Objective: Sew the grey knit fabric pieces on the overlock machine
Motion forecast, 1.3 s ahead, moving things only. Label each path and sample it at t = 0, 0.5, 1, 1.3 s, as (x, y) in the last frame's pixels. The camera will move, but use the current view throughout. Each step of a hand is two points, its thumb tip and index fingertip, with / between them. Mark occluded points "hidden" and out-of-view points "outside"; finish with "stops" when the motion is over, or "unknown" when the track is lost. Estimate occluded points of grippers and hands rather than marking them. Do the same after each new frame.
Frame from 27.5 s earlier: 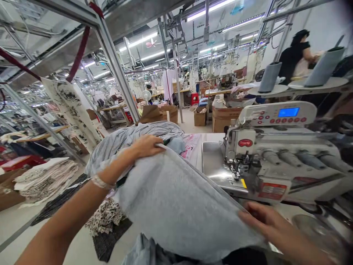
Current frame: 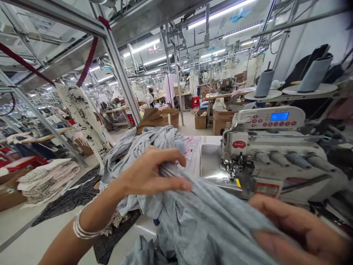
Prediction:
grey knit fabric piece: (207, 217) (179, 222) (196, 233) (208, 214)
left hand: (191, 186)/(181, 171) (157, 182)/(162, 180) (189, 245)/(193, 247) (217, 193)/(216, 176)

